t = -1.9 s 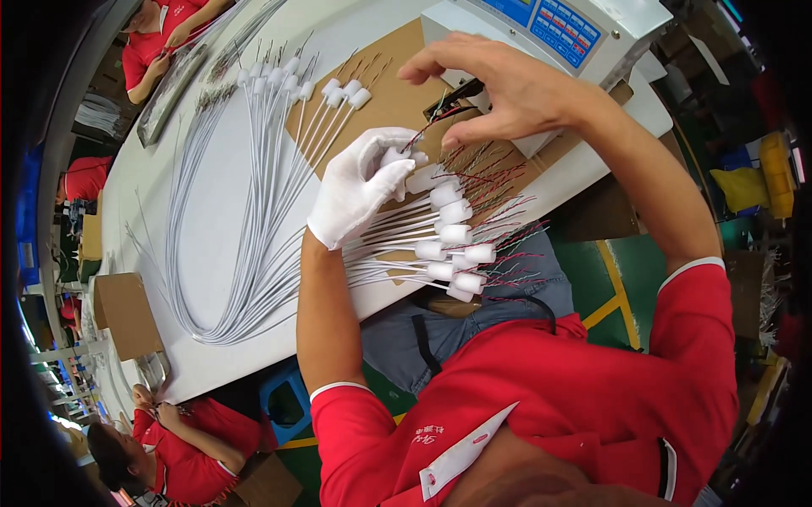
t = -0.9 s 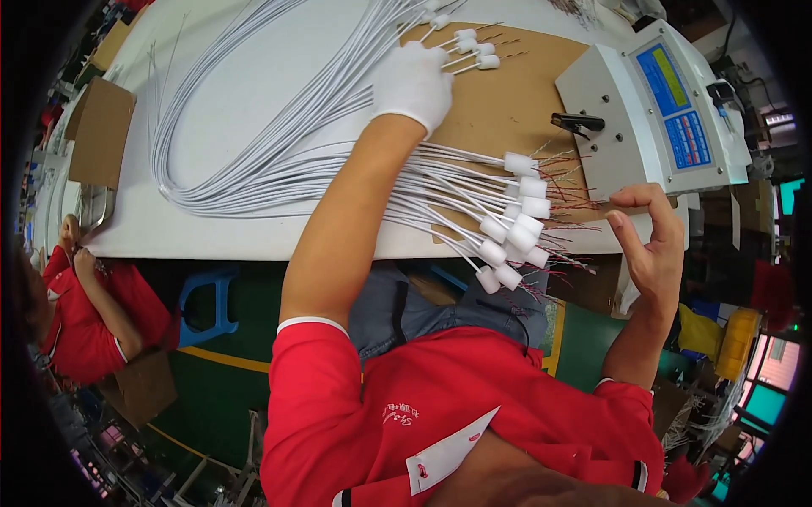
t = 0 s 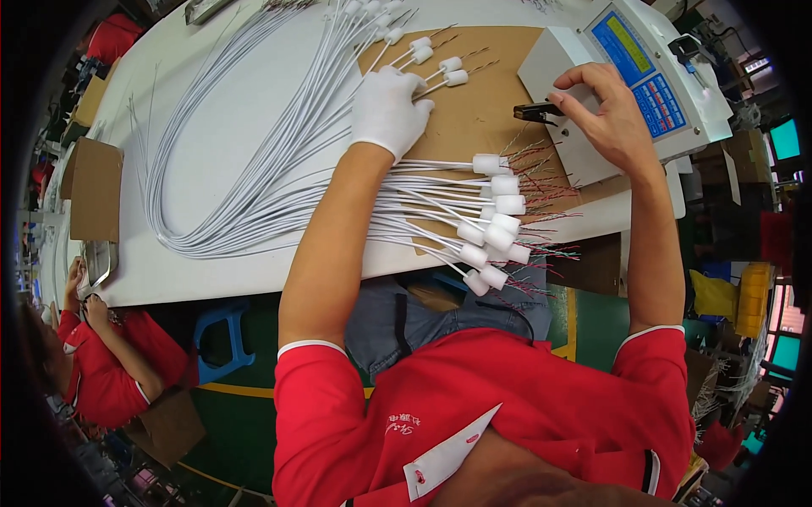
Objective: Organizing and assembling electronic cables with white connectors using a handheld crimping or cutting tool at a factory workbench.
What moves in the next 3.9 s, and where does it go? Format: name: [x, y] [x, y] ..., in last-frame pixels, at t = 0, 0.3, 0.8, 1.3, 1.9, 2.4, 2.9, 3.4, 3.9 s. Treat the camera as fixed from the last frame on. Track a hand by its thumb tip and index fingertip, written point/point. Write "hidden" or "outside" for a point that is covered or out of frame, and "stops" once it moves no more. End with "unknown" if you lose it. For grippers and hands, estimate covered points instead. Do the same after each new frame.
white cable with cylindrical connector: [455, 77] [453, 78] [501, 89] [482, 126] [484, 129] [486, 133] [476, 120] [458, 115] [458, 115]
left hand: [423, 98]/[415, 91] [405, 99]/[398, 99] [480, 109]/[473, 57] [502, 139]/[512, 90] [501, 136]/[510, 95] [506, 142]/[509, 116] [484, 115]/[484, 132] [498, 126]/[487, 125] [488, 120]/[480, 114]
right hand: [558, 97]/[566, 87] [556, 98]/[565, 87] [554, 108]/[559, 86] [540, 130]/[535, 111] [561, 114]/[565, 87] [547, 106]/[555, 80] [543, 133]/[555, 113] [542, 134]/[558, 114] [490, 111]/[499, 73]

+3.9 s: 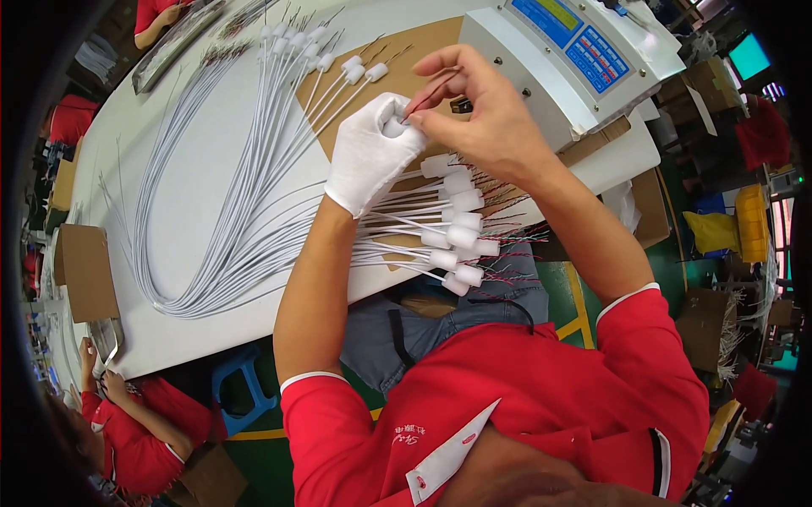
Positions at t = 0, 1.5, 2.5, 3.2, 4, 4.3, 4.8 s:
white cable with cylindrical connector: [395, 127] [359, 130] [392, 124] [373, 122] [363, 122] stops
left hand: [427, 123]/[420, 119] [361, 118]/[362, 121] [413, 116]/[412, 112] [389, 108]/[390, 96] [379, 112]/[379, 103] stops
right hand: [423, 114]/[424, 74] [428, 73]/[444, 48] [499, 85]/[500, 71] [467, 82]/[472, 67] stops

